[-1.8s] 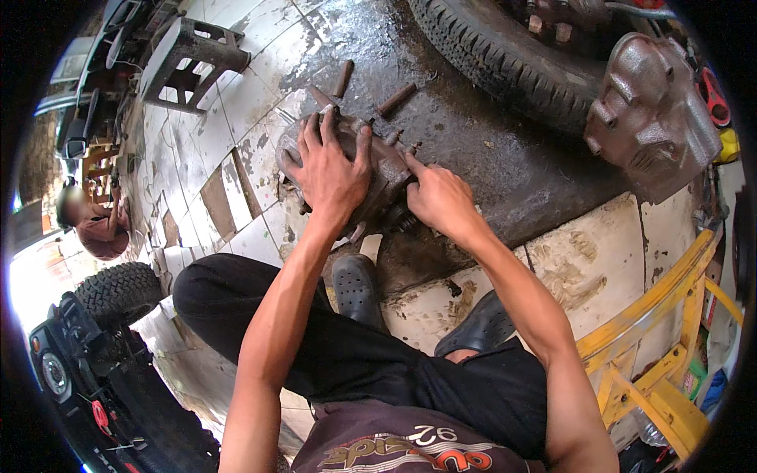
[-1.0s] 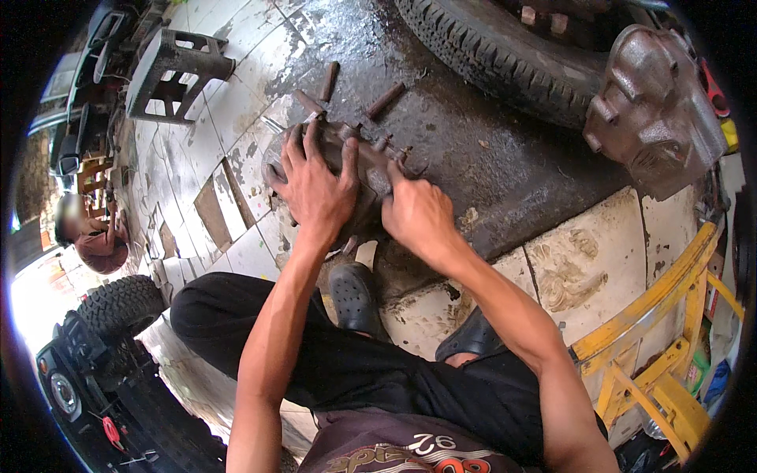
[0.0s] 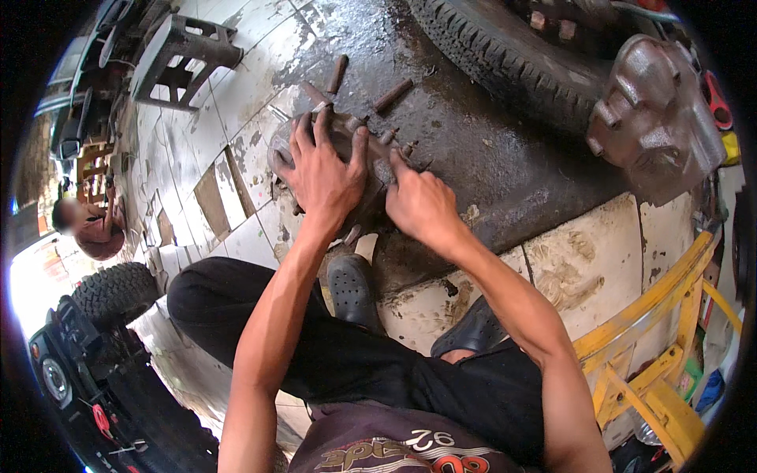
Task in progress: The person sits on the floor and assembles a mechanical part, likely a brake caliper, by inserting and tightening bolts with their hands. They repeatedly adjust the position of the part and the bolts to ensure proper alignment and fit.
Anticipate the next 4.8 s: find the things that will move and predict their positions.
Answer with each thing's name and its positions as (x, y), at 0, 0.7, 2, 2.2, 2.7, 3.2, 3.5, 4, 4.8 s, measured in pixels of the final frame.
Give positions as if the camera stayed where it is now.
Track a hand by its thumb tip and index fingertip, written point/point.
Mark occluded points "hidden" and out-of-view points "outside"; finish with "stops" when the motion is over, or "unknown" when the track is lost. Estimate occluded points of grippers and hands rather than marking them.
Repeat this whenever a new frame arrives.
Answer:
small piece of brown sandpaper: hidden (408, 177) (392, 192) (398, 181) (403, 178) (430, 174) (415, 161) (391, 167) (397, 172)
left hand: (363, 136)/(319, 112) (358, 135)/(318, 114) (382, 190)/(379, 173) (385, 189)/(378, 178) (377, 184)/(382, 175) (379, 175)/(373, 165) (350, 152)/(332, 129) stops
right hand: (396, 198)/(400, 154) (440, 190)/(415, 172) (389, 206)/(391, 190) (394, 206)/(395, 178) (402, 200)/(395, 171) (420, 171)/(416, 156) (416, 164)/(415, 147) (402, 198)/(398, 167) (402, 194)/(398, 167)

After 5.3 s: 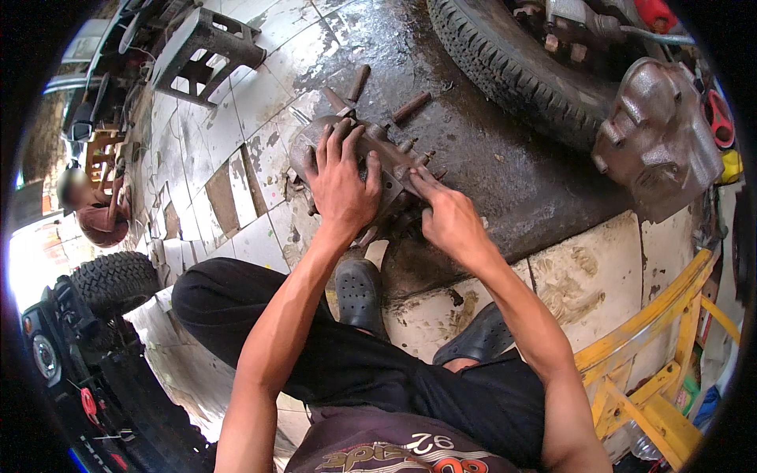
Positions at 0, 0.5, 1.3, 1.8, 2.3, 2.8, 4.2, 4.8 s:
small piece of brown sandpaper: (408, 180) (413, 184) (410, 179) (405, 174) (403, 174) (406, 168) (403, 212) (433, 189)
left hand: (372, 154)/(358, 125) (375, 153)/(360, 126) (374, 152)/(360, 125) (371, 152)/(357, 124) (370, 150)/(356, 124) (338, 136)/(334, 123) (356, 155)/(341, 136) (368, 159)/(341, 130)
right hand: (433, 205)/(419, 170) (432, 202)/(415, 171) (428, 202)/(414, 169) (426, 205)/(411, 174) (426, 205)/(409, 169) (428, 206)/(416, 167) (407, 225)/(406, 199) (427, 212)/(428, 181)

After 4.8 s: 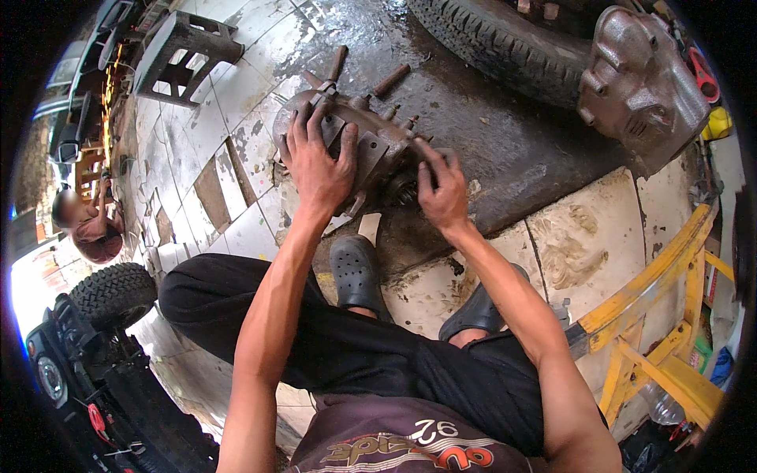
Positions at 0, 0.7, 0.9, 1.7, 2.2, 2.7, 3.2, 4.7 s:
small piece of brown sandpaper: (421, 154) (404, 149) (401, 149) (423, 151) stops
right hand: (417, 179)/(415, 146) (419, 188)/(399, 145) (413, 183)/(399, 140) (421, 159)/(421, 140) stops

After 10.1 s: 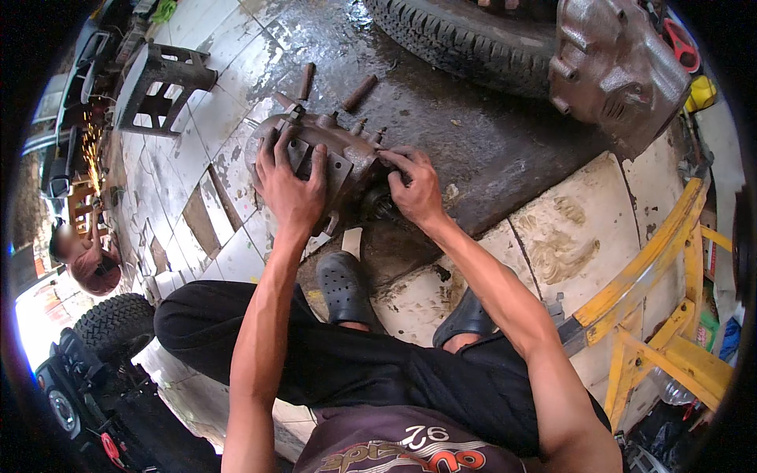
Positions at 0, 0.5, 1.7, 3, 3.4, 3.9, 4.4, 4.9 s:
left hand: (322, 149)/(287, 128) (341, 133)/(301, 116) (334, 123)/(286, 116) (327, 136)/(285, 121) (337, 171)/(325, 126) (340, 178)/(319, 121) (358, 207)/(326, 121) unknown
right hand: (396, 172)/(387, 151) (394, 160)/(390, 148) (387, 164)/(385, 157) (366, 173)/(376, 156) (370, 180)/(382, 156) (374, 169)/(380, 153) (384, 163)/(381, 153) (389, 160)/(384, 149)

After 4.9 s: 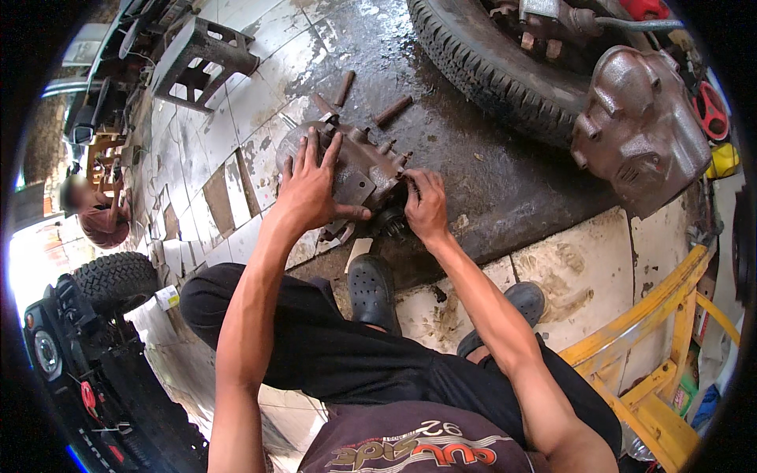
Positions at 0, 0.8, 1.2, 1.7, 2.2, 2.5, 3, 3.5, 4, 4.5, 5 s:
small piece of brown sandpaper: (407, 179) (405, 178) (404, 178) (401, 180) (396, 184) (403, 183) (405, 187) (385, 184) (377, 209) stops
right hand: (410, 184)/(406, 174) (412, 183)/(405, 170) (409, 188)/(401, 170) (404, 192)/(399, 177) (396, 202)/(398, 174) (399, 213)/(401, 180) (402, 203)/(396, 178) (400, 204)/(388, 174) (367, 227)/(374, 194) (372, 236)/(377, 201) (387, 238)/(382, 212)

